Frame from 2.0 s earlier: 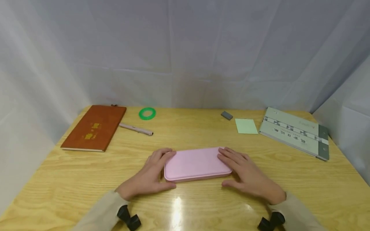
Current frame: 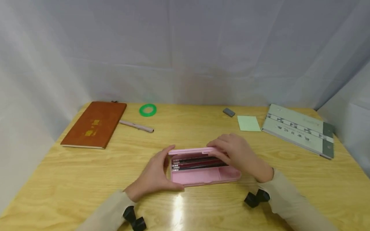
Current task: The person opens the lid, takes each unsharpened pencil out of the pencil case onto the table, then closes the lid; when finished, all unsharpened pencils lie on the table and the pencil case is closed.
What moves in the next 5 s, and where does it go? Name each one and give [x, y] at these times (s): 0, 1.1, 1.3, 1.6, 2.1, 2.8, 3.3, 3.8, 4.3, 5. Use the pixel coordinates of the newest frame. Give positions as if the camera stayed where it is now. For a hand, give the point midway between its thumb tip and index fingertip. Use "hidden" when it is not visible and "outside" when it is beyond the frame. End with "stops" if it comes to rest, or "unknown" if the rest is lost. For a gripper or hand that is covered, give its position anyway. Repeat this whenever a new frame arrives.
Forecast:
pink pencil case: [204, 167] [203, 156] stops
dark blue pencil: hidden hidden hidden hidden [201, 160] [262, 159] [265, 159] stops
red pencil: hidden hidden hidden hidden hidden hidden hidden [201, 162] [205, 154] [266, 165]
right hand: [203, 148] [205, 152] [205, 158] [205, 159] [206, 159] [262, 159] [246, 155] [212, 160] [219, 156] [271, 164]

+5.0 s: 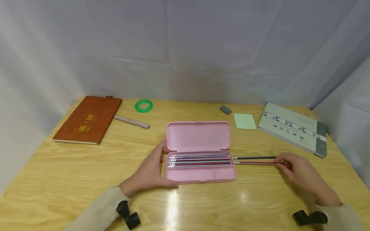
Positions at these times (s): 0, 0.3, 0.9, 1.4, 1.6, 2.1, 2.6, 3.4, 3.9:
gray-blue pencil: hidden hidden hidden hidden [197, 157] [202, 151] [263, 165] [261, 160] [261, 159]
right hand: [266, 162] [265, 158] [252, 156] [213, 155] [206, 156] [212, 154] [266, 167] [256, 154] [236, 152]

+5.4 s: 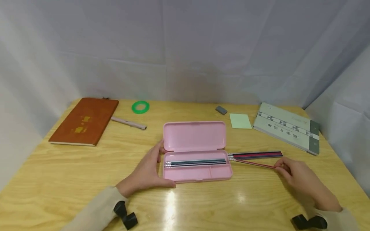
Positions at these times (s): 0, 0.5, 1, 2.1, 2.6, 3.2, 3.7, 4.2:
green pencil: [195, 162] [195, 162] [195, 162] [225, 155] [262, 168] [257, 162] stops
right hand: [265, 166] [256, 154] [231, 150] [233, 153] [267, 166] [257, 155] [226, 149] [199, 156]

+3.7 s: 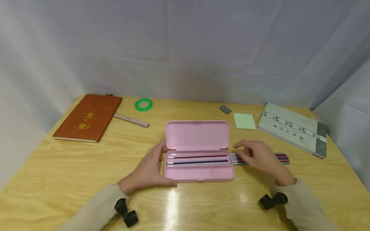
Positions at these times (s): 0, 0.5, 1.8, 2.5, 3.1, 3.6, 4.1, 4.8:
red pencil: [198, 157] [197, 157] [264, 167] stops
dark blue pencil: [198, 162] [198, 162] [198, 162] [198, 162] [197, 163] [199, 161] [265, 169] [264, 169]
right hand: [229, 150] [202, 156] [264, 167] [225, 156] [204, 162] [205, 160] [266, 171] [245, 166]

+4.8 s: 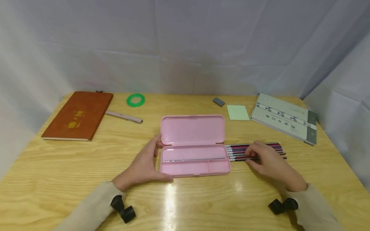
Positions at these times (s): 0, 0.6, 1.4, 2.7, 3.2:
dark blue pencil: [194, 160] [193, 161] [193, 159] [259, 164] [260, 164]
right hand: [239, 157] [195, 159] [194, 158] [249, 163] [220, 126]

